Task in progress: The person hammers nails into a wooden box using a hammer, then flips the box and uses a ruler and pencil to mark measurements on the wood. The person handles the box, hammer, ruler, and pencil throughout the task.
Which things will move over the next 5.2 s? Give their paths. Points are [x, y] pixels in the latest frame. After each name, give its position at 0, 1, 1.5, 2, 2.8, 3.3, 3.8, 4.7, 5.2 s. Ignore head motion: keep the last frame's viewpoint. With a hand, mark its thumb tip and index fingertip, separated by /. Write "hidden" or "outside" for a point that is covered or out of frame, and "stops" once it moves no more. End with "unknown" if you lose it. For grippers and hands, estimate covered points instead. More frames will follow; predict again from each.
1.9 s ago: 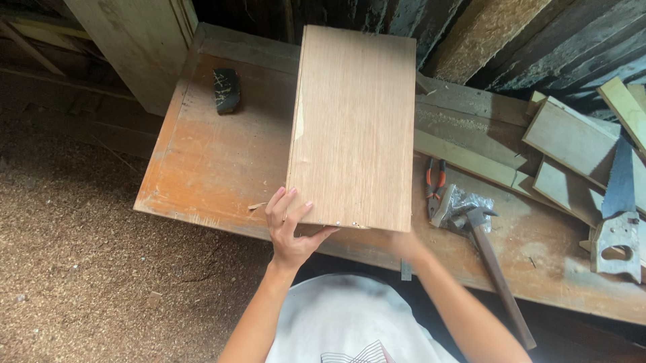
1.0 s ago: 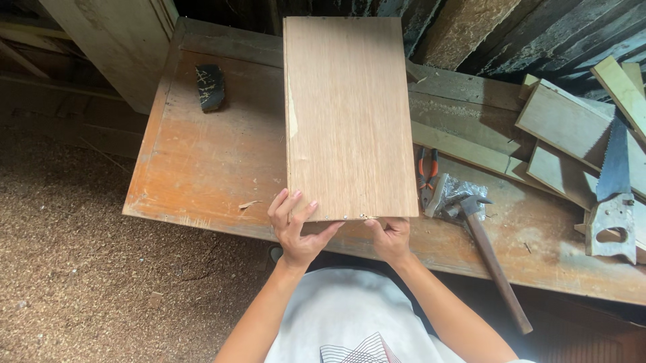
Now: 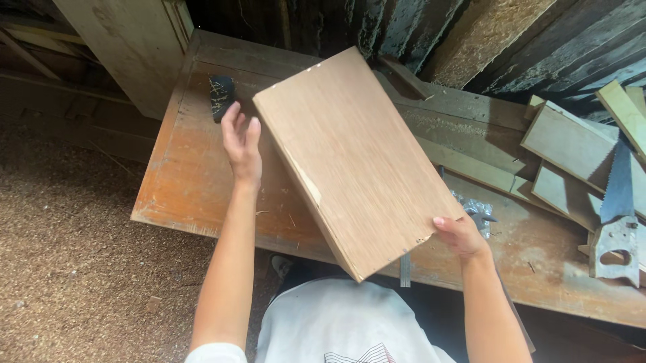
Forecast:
plywood box: [355, 163] [332, 168] [335, 173] [322, 193] [327, 165] [325, 166] [327, 174] stops
left hand: [254, 121]/[238, 105] [224, 169]/[225, 154] [234, 166]/[227, 146] [216, 171]/[219, 152] [219, 176]/[209, 144] [238, 221]/[230, 176] [229, 235]/[235, 189] [251, 198]/[246, 177] [236, 187]/[241, 176]
right hand: [437, 223]/[428, 192] [440, 165]/[419, 163] [431, 172]/[427, 163] [426, 187]/[422, 168] [417, 180]/[416, 160] [410, 219]/[407, 201] [405, 230]/[406, 202] [409, 192]/[405, 176] [413, 185]/[410, 173]

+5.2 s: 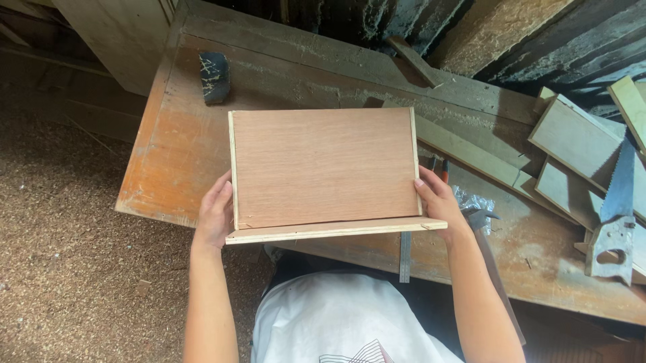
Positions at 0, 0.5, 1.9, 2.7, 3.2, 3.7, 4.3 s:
plywood box: [327, 173] [329, 173] [324, 180] [346, 186] [342, 175] [331, 157] [347, 147]
left hand: [232, 183]/[236, 170] [218, 174]/[207, 164] [199, 233]/[224, 190] [270, 220]/[269, 209] [230, 185]/[248, 210] [220, 175]/[244, 188] [252, 196]/[269, 190]
right hand: [416, 181]/[413, 167] [428, 180]/[422, 171] [435, 226]/[433, 205] [454, 179]/[450, 166] [445, 89]/[452, 77] [387, 197]/[436, 178] [396, 177]/[419, 143]

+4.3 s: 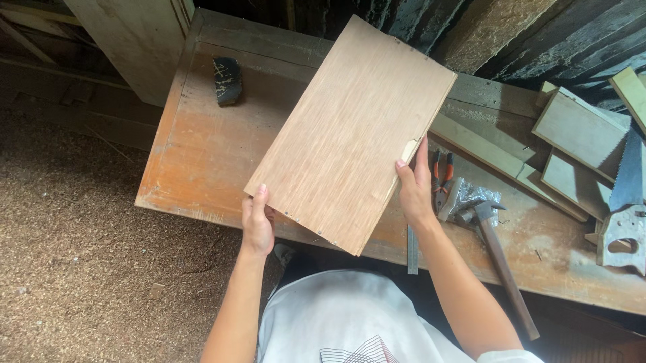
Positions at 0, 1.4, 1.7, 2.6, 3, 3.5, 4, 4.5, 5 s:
steel ruler: [412, 245] [412, 245] [412, 245] [388, 267] [362, 308] [368, 308] [374, 302] [369, 307] [371, 302]
left hand: [261, 187]/[277, 183] [326, 232]/[313, 208] [333, 228]/[328, 205] [337, 261]/[348, 264] [337, 267]/[340, 277] [347, 252]/[350, 264] [344, 236]/[352, 245] [342, 236]/[351, 238] [349, 243]/[354, 227]
right hand: [399, 164]/[421, 132] [405, 188]/[421, 189] [401, 191]/[411, 188] [382, 253]/[378, 244] [348, 290]/[347, 289] [355, 274]/[355, 276] [360, 274]/[358, 277] [355, 278]/[356, 280] [356, 267]/[354, 269]

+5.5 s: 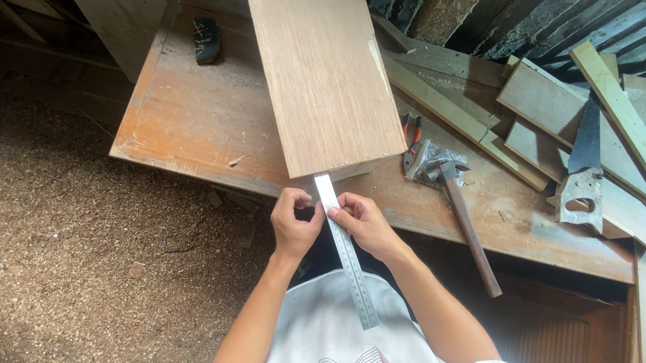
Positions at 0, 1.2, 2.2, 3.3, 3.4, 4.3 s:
steel ruler: [346, 251] [350, 255] [337, 257] [358, 237] [360, 236] [430, 221]
left hand: [322, 202]/[308, 197] [315, 182]/[314, 178] [315, 194]/[325, 202] [325, 193]/[334, 200] [330, 198]/[337, 205] [436, 197]/[426, 209]
right hand: [330, 209]/[328, 213] [329, 206]/[331, 214] [327, 210]/[325, 218] [357, 199]/[358, 217] [365, 199]/[364, 215] [470, 193]/[471, 190]

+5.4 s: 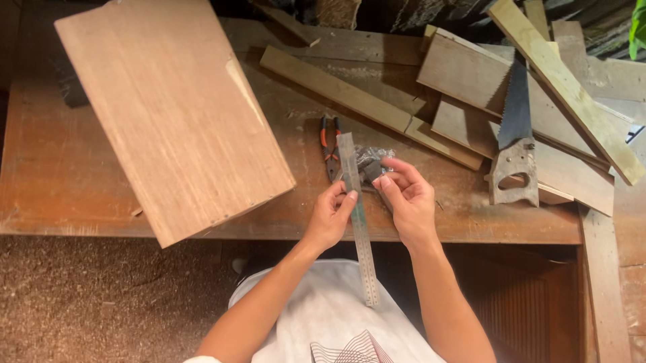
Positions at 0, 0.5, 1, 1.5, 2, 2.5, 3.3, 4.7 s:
steel ruler: [358, 219] [254, 249] [212, 252] [247, 273] [250, 274] [243, 275] [241, 271] [239, 262]
small nail: [382, 175] [282, 209] [229, 212] [219, 215] stops
left hand: [355, 193]/[358, 199] [244, 225]/[255, 220] [188, 224]/[198, 213] [223, 238]/[236, 229] [229, 232]/[235, 220] [226, 241]/[232, 220] [233, 242]/[235, 223] [236, 234]/[242, 223]
right hand: [385, 181]/[385, 165] [289, 211]/[291, 204] [232, 210]/[234, 203] [221, 217]/[224, 208] stops

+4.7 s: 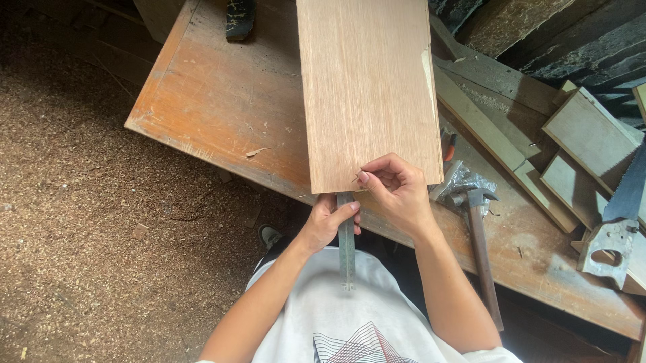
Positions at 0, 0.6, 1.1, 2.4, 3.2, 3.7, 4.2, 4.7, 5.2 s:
small nail: [357, 176] [366, 187] [359, 191] [357, 189] [357, 190] [356, 188] [356, 187] [366, 185] [365, 186]
right hand: [362, 176]/[365, 171] [371, 189]/[377, 184] [367, 200]/[367, 191] [366, 196]/[367, 188] [365, 194]/[366, 188] [366, 193]/[367, 186] [366, 195]/[360, 185] [376, 187]/[379, 181] [375, 189]/[379, 184]

